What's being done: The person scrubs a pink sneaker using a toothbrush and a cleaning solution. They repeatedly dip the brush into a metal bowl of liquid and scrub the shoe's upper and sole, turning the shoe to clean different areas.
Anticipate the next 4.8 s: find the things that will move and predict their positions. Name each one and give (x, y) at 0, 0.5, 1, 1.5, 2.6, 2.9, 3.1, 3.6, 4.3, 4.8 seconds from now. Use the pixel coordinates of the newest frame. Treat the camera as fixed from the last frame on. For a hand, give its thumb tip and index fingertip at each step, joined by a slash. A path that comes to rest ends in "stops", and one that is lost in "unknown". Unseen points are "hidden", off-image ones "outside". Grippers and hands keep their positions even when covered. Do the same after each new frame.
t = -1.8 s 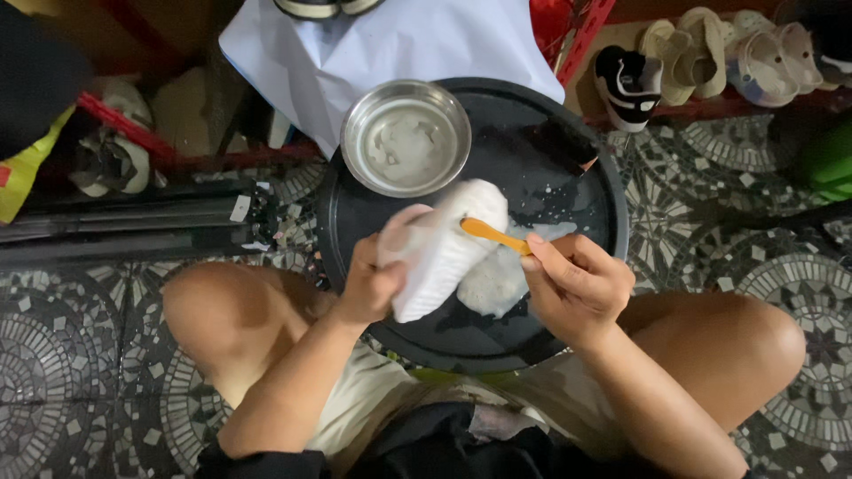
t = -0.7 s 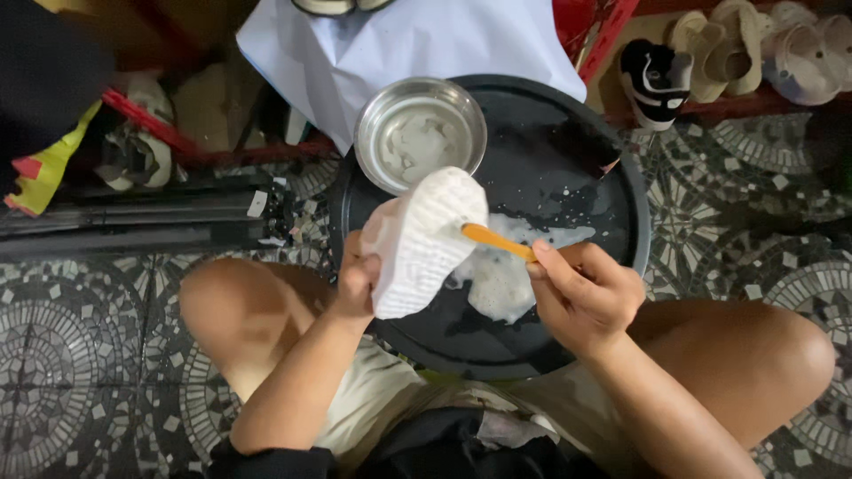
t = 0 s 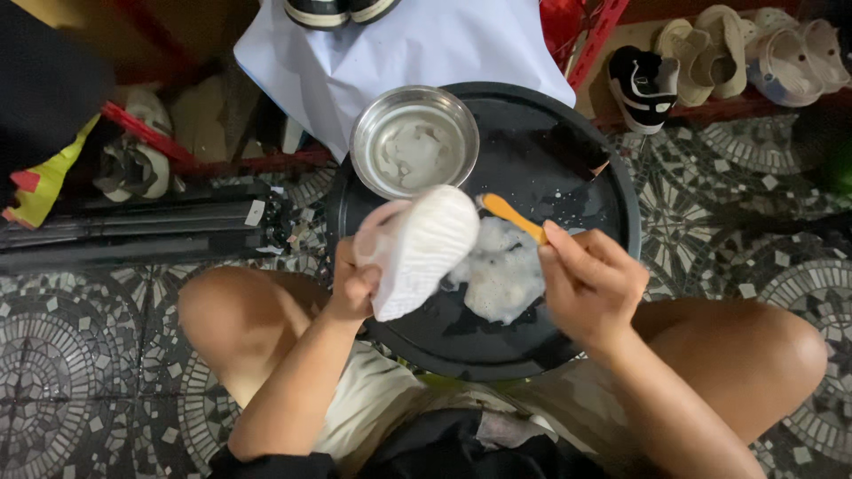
pink sneaker: (419, 250) (437, 241) (436, 226) (438, 222) (327, 141) (376, 164) (390, 210) (410, 221) (426, 233) (417, 249)
orange toothbrush: (519, 220) (497, 259) (512, 231) (480, 269) (467, 139) (458, 129) (452, 124) (517, 136) (562, 217) (519, 256)
left hand: (389, 276)/(415, 227) (424, 271)/(426, 265) (420, 260)/(418, 266) (410, 253)/(413, 278) (347, 215)/(341, 191) (350, 220)/(347, 202) (316, 219)/(347, 216) (345, 224)/(356, 238) (404, 265)/(403, 216) (385, 276)/(405, 234)
right hand: (549, 242)/(549, 228) (538, 261)/(532, 263) (537, 252)/(532, 246) (518, 269)/(507, 263) (493, 154)/(497, 143) (508, 151)/(523, 155) (499, 148)/(513, 153) (545, 166)/(542, 139) (587, 240)/(583, 216) (545, 266)/(549, 243)

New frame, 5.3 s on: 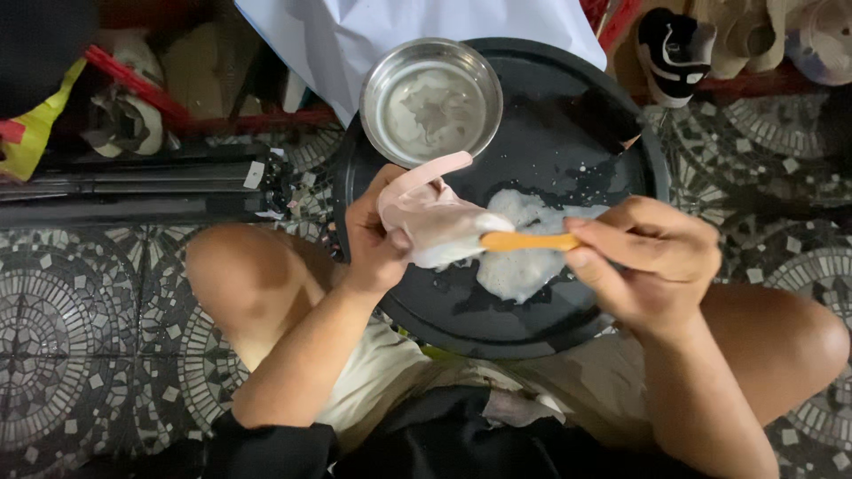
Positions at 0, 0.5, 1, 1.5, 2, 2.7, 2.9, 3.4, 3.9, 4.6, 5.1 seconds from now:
pink sneaker: (442, 224) (442, 213) (435, 213) (445, 213) (408, 211) (438, 212) (440, 208) (452, 192) (452, 190) (424, 180) (453, 194)
orange toothbrush: (537, 242) (522, 239) (523, 231) (499, 240) (515, 220) (506, 224) (494, 217) (494, 207) stops
left hand: (405, 238)/(433, 197) (420, 224)/(441, 169) (421, 213)/(448, 150) (399, 221)/(461, 160) (363, 200)/(444, 161) (410, 215)/(436, 208) (406, 194)/(437, 188) (413, 188)/(433, 211) (397, 195)/(435, 165) (384, 171)/(424, 191) (399, 183)/(443, 200)
right hand: (564, 252)/(573, 228) (555, 245)/(568, 228) (550, 232)/(559, 226) (536, 245)/(544, 235) (549, 239)/(555, 220) (535, 238)/(539, 222) (531, 232)/(535, 217) (528, 223)/(531, 211) (532, 226)/(530, 221) (526, 224)/(522, 216) (531, 219)/(530, 213)

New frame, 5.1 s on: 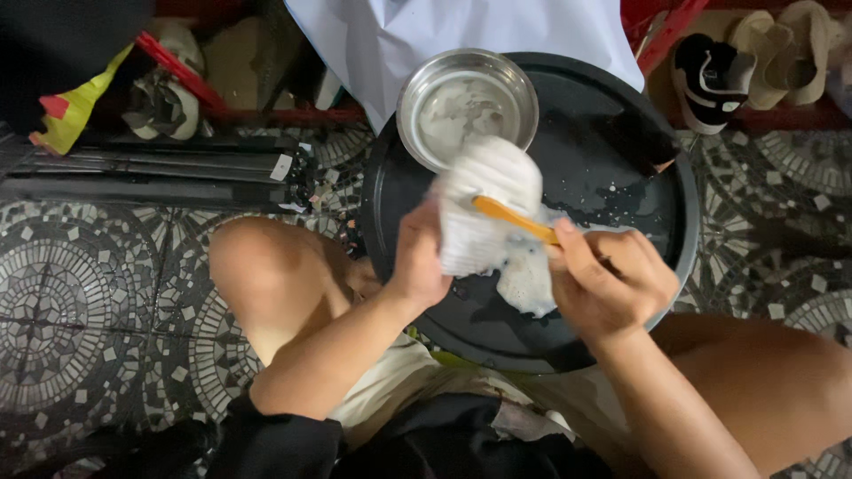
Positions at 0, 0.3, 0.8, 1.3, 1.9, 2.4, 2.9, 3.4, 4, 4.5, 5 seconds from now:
pink sneaker: (485, 202) (475, 196) (492, 212) (482, 216) (474, 204) (488, 206) (470, 189) (463, 194) (436, 178) (491, 200) (446, 176)
orange toothbrush: (520, 221) (535, 212) (538, 213) (569, 210) (536, 221) (506, 231) (503, 234) (484, 238) (486, 240) (479, 239) (491, 233)
left hand: (431, 187)/(474, 207) (431, 182)/(468, 214) (449, 196)/(484, 210) (459, 194)/(485, 196) (434, 189)/(477, 193) (431, 180)/(468, 203) (429, 181)/(460, 194) (412, 173)/(453, 189) (388, 168)/(434, 166) (433, 184)/(469, 193) (410, 162)/(449, 170)
right hand: (561, 233)/(561, 227) (571, 229)/(573, 221) (574, 234)/(575, 222) (597, 232)/(602, 220) (571, 240)/(574, 228) (546, 239)/(543, 230) (547, 238)/(539, 237) (529, 240)/(522, 241) (528, 242)/(521, 243) (527, 239)/(517, 241) (535, 239)/(525, 234)

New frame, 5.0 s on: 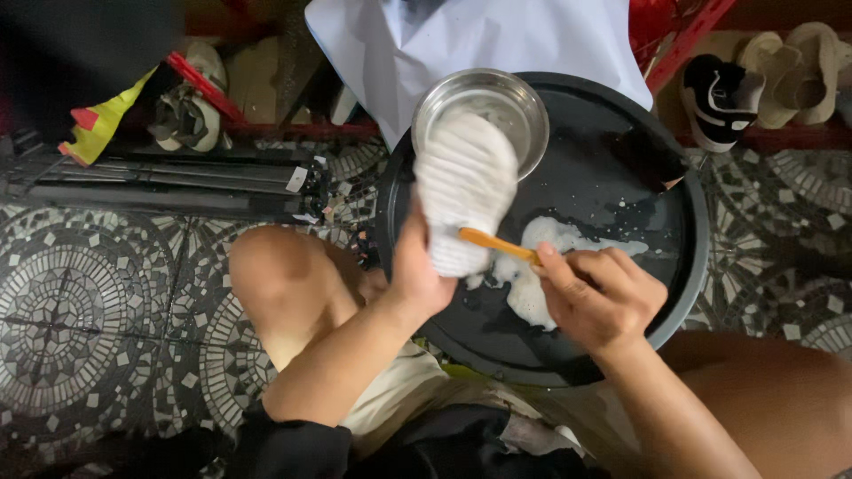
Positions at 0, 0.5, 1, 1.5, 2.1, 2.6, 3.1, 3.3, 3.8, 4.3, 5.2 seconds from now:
pink sneaker: (465, 192) (455, 187) (454, 189) (430, 182) (448, 223) (472, 252) (482, 265) (491, 279) (480, 260) (474, 248) (481, 271)
orange toothbrush: (506, 247) (486, 255) (473, 268) (501, 270) (485, 307) (495, 323) (530, 320) (553, 285) (523, 324) (527, 305) (545, 293)
left hand: (430, 178)/(468, 186) (411, 182)/(446, 167) (420, 191)/(464, 192) (411, 190)/(448, 188) (437, 207)/(481, 221) (463, 218)/(509, 251) (479, 239)/(516, 290) (483, 249)/(518, 306) (459, 253)/(533, 284) (469, 250)/(536, 232) (463, 262)/(551, 291)
right hand: (549, 255)/(539, 250) (529, 263)/(519, 253) (519, 280)/(508, 266) (540, 277)/(527, 270) (524, 302)/(514, 296) (541, 314)/(532, 309) (569, 312)/(582, 302) (597, 291)/(606, 280) (559, 320)/(561, 299) (564, 312)/(562, 293) (579, 301)/(582, 282)

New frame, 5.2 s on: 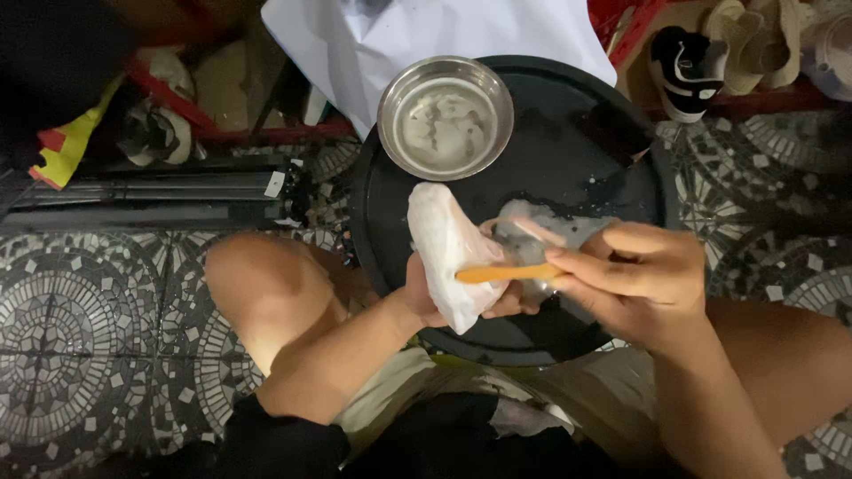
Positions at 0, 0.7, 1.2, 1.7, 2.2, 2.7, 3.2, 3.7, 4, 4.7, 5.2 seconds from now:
pink sneaker: (451, 257) (490, 246) (484, 235) (466, 231) (426, 225) (443, 230) (451, 241) (446, 215) (461, 236) (463, 253) (452, 263)
orange toothbrush: (515, 273) (646, 269) (586, 248) (628, 170) (480, 132) (485, 129) (518, 92) (575, 199) (540, 247) (520, 244) (510, 303)
left hand: (432, 249)/(522, 270) (451, 250)/(418, 252) (442, 237)/(416, 262) (444, 241)/(425, 253) (389, 248)/(385, 216) (407, 230)/(405, 198) (406, 221)/(392, 233) (436, 263)/(429, 179) (453, 272)/(447, 211) (448, 252)/(440, 230) (420, 271)/(436, 246)
right hand: (549, 277)/(549, 258) (673, 268)/(668, 241) (623, 260)/(634, 239) (656, 190)/(662, 171) (511, 141)/(507, 131) (504, 131)/(501, 127) (555, 118)/(548, 98) (605, 215)/(595, 189) (585, 259)/(578, 230) (562, 263)/(549, 239) (551, 297)/(536, 277)

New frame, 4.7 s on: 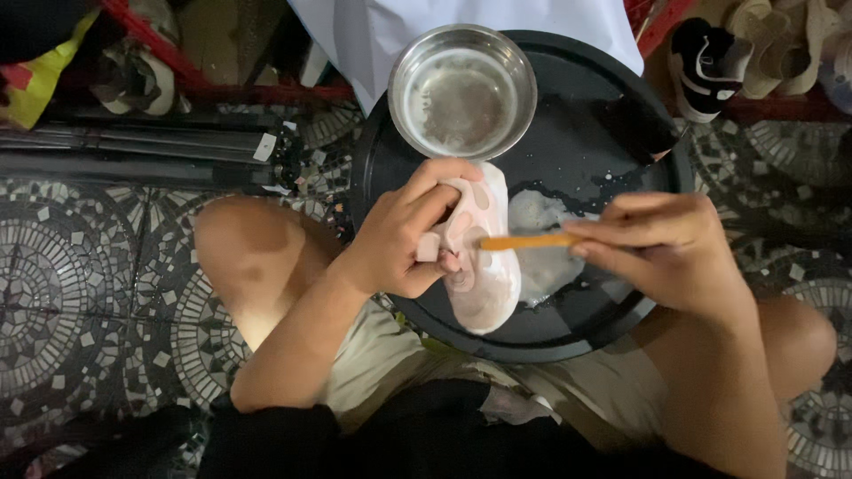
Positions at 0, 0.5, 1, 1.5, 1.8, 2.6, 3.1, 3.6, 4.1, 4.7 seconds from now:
pink sneaker: (477, 247) (467, 259) (443, 274) (436, 252) (439, 242) (451, 255) (454, 259) (445, 248) (442, 246) (457, 237)
orange toothbrush: (535, 241) (520, 303) (522, 237) (494, 297) (505, 271) (529, 205) (510, 226) (504, 251) (522, 218) (527, 237)
left hand: (461, 246)/(451, 220) (436, 269)/(448, 237) (427, 272)/(424, 240) (412, 252)/(412, 240) (415, 247)/(409, 242) (425, 254)/(428, 258) (429, 251)/(446, 254) (422, 244)/(438, 239) (417, 246)/(424, 241) (446, 207)/(448, 224)
right hand: (578, 265)/(568, 239) (564, 300)/(552, 278) (559, 266)/(555, 238) (533, 296)/(526, 286) (545, 272)/(544, 255) (560, 234)/(567, 210) (547, 246)/(553, 221) (542, 262)/(549, 243) (554, 251)/(558, 228) (569, 248)/(555, 242)

